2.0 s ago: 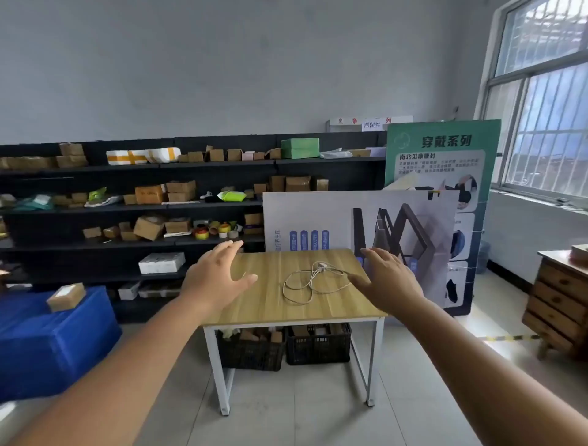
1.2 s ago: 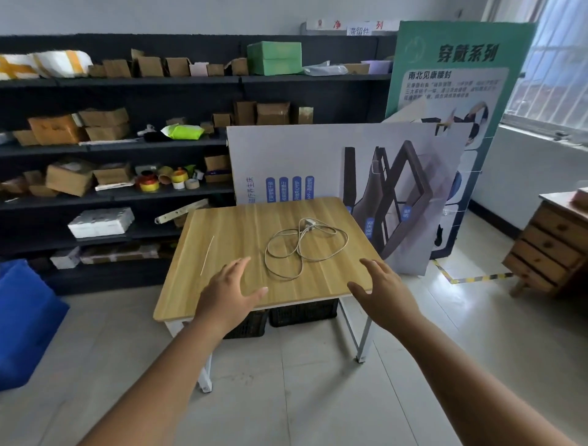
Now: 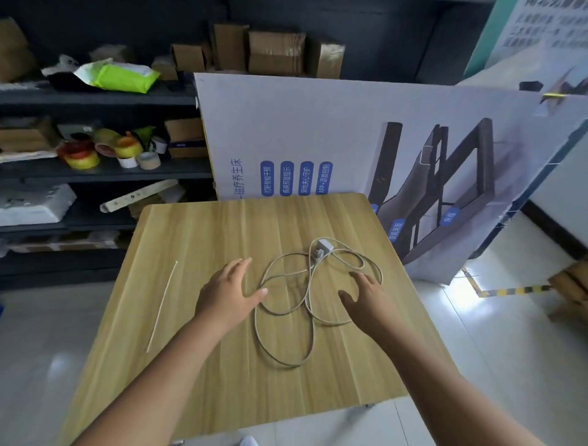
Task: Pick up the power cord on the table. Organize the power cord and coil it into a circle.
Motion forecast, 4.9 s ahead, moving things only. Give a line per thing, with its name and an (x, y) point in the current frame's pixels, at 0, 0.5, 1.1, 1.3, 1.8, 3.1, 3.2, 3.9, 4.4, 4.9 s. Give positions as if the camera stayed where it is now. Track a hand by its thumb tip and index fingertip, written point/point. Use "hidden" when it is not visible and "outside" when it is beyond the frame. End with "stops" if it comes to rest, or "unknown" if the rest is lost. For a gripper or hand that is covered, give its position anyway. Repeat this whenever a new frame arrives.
gray power cord: (311, 290) (311, 290) (314, 288) (321, 288) (322, 287) (349, 246) (344, 246) (343, 206) (349, 204) (350, 203)
left hand: (265, 284)/(247, 253) (246, 285)/(230, 264) (252, 290)/(238, 276) (265, 285)/(253, 271) (265, 289)/(254, 277) (314, 165)/(328, 167) (323, 149)/(334, 144) (301, 181)/(278, 165) (330, 138)/(344, 124) (355, 171)/(339, 171)
right hand: (340, 289)/(351, 270) (323, 279)/(323, 273) (340, 310)/(333, 304) (368, 308)/(362, 304) (330, 277)/(331, 272) (428, 124)/(415, 127) (403, 142)/(389, 144) (344, 96)/(355, 116) (361, 121)/(352, 132) (349, 123)/(351, 140)

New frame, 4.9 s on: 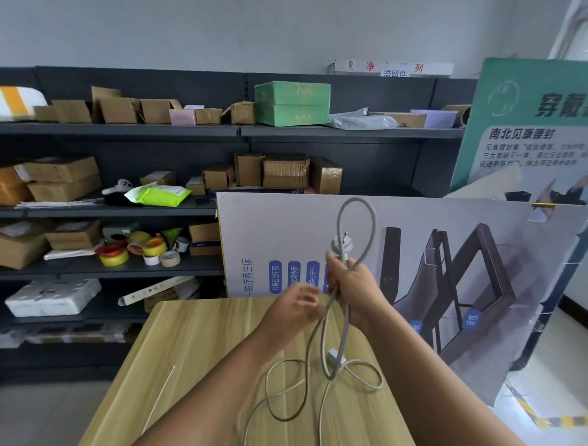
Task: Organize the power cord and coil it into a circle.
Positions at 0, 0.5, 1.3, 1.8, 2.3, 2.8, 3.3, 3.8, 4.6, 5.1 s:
gray power cord: (336, 322) (337, 313) (322, 307) (349, 289) (361, 289) (327, 301) (382, 256) (381, 287) (337, 311) (345, 299)
left hand: (328, 300)/(320, 294) (300, 348)/(304, 349) (307, 282)/(308, 256) (305, 305)/(298, 275) (300, 265)/(307, 254) (317, 244)/(322, 234) (317, 355)/(307, 424) (251, 304)/(257, 304) (321, 290)/(325, 282) (336, 310)/(303, 259)
right hand: (324, 254)/(327, 269) (319, 243)/(322, 259) (310, 261)/(300, 269) (321, 241)/(332, 248) (342, 248)/(343, 257) (308, 276)/(307, 281) (382, 214)/(382, 224) (359, 244)/(366, 256) (329, 259)/(313, 267) (318, 275)/(322, 275)

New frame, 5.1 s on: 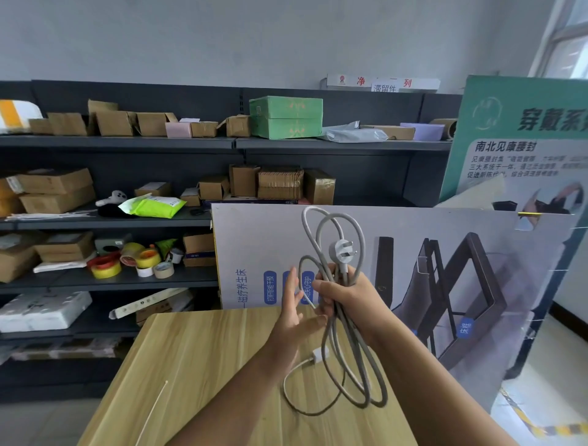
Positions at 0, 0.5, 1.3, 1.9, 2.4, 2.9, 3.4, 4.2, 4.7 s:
gray power cord: (339, 308) (365, 285) (335, 301) (367, 272) (335, 309) (323, 320) (317, 319) (319, 329) (297, 347)
left hand: (330, 319)/(298, 270) (306, 316)/(312, 312) (295, 270)/(303, 273) (289, 348)/(293, 344) (310, 279)/(314, 262) (316, 298)/(322, 276) (333, 366)/(324, 298) (320, 361)/(324, 354) (288, 375)/(293, 360)
right hand: (312, 285)/(316, 285) (345, 253)/(350, 260) (318, 281)/(321, 289) (342, 239)/(351, 246) (321, 283)/(316, 289) (306, 292)/(301, 293) (314, 280)/(317, 304) (337, 274)/(337, 281) (301, 297)/(304, 306)

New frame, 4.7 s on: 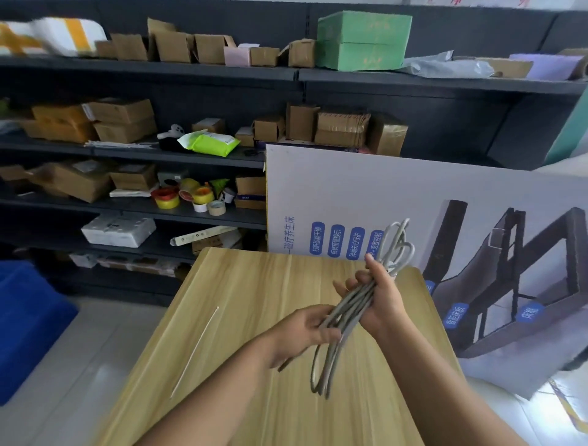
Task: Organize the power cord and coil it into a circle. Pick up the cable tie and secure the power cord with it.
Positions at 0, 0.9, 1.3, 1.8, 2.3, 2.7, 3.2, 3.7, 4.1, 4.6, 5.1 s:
gray power cord: (352, 306) (195, 293) (127, 302) (109, 329) (143, 326) (229, 285) (338, 300) (365, 300) (353, 302) (344, 297) (339, 300)
white cable tie: (195, 350) (195, 350) (195, 350) (195, 334) (207, 326) (253, 296) (327, 261) (395, 312) (407, 345) (373, 295) (366, 294)
left hand: (341, 333)/(346, 318) (211, 288)/(204, 292) (143, 294)/(134, 299) (125, 322)/(115, 325) (156, 315)/(148, 319) (247, 280)/(240, 284) (355, 286)/(355, 281) (404, 297)/(397, 306) (395, 294)/(381, 276) (371, 280)/(367, 302) (350, 291)/(361, 294)
right hand: (362, 256)/(365, 266) (231, 270)/(222, 283) (205, 325)/(207, 329) (206, 338)/(208, 336) (222, 338)/(212, 330) (259, 301)/(253, 305) (348, 297)/(331, 290) (381, 299)/(360, 300) (371, 296)/(352, 295) (396, 291)/(397, 284) (354, 295)/(351, 292)

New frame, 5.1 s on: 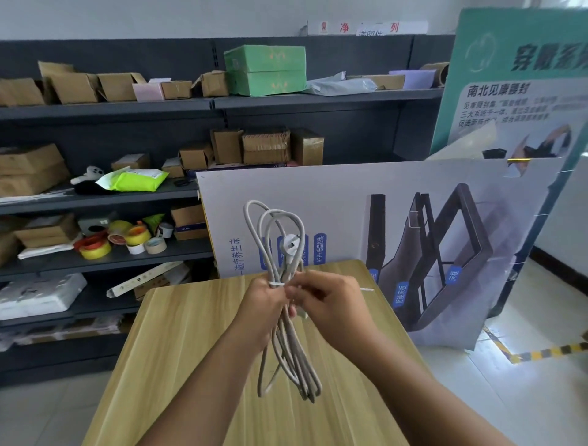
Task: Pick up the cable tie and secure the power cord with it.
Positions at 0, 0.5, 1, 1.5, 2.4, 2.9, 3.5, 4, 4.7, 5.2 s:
gray power cord: (281, 299) (290, 306) (278, 298) (282, 301) (284, 301) (286, 296) (274, 285) (281, 282) (280, 283) (286, 290)
white cable tie: (299, 286) (328, 282) (328, 268) (308, 271) (308, 279) (309, 273) (297, 263) (303, 270) (324, 266) (323, 272)
left hand: (290, 288)/(298, 288) (314, 286)/(314, 278) (301, 273)/(301, 269) (305, 273)/(306, 267) (309, 273)/(307, 266) (309, 275)/(303, 267) (303, 262)/(293, 256) (315, 270)/(299, 256) (308, 265)/(297, 254) (314, 273)/(304, 259)
right hand: (290, 290)/(287, 288) (315, 289)/(312, 287) (385, 255)/(359, 243) (334, 271)/(331, 264) (321, 277)/(316, 276) (317, 277)/(320, 258) (317, 267)/(322, 252) (321, 272)/(325, 280) (316, 266)/(320, 266) (317, 272)/(317, 277)

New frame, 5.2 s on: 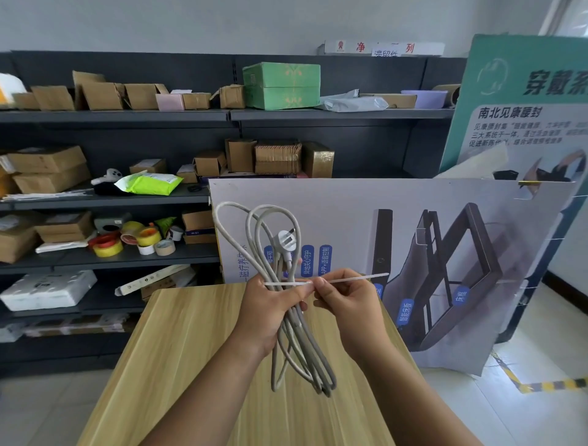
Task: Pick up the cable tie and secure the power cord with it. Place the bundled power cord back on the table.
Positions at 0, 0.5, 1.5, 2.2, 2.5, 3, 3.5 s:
gray power cord: (286, 296) (268, 294) (280, 281) (272, 308) (288, 317) (290, 336) (279, 407)
white cable tie: (322, 281) (327, 279) (328, 241) (293, 268) (311, 289) (315, 317) (297, 382)
left hand: (314, 282)/(305, 268) (285, 278)/(283, 271) (278, 250)/(268, 246) (230, 287)/(246, 277) (173, 290)/(203, 286) (186, 310)/(197, 300) (197, 387)/(202, 381)
right hand: (317, 281)/(316, 286) (339, 275)/(335, 281) (328, 320)/(287, 321) (336, 311)/(338, 295) (362, 306)/(360, 298) (367, 319)/(361, 313) (340, 390)/(337, 385)

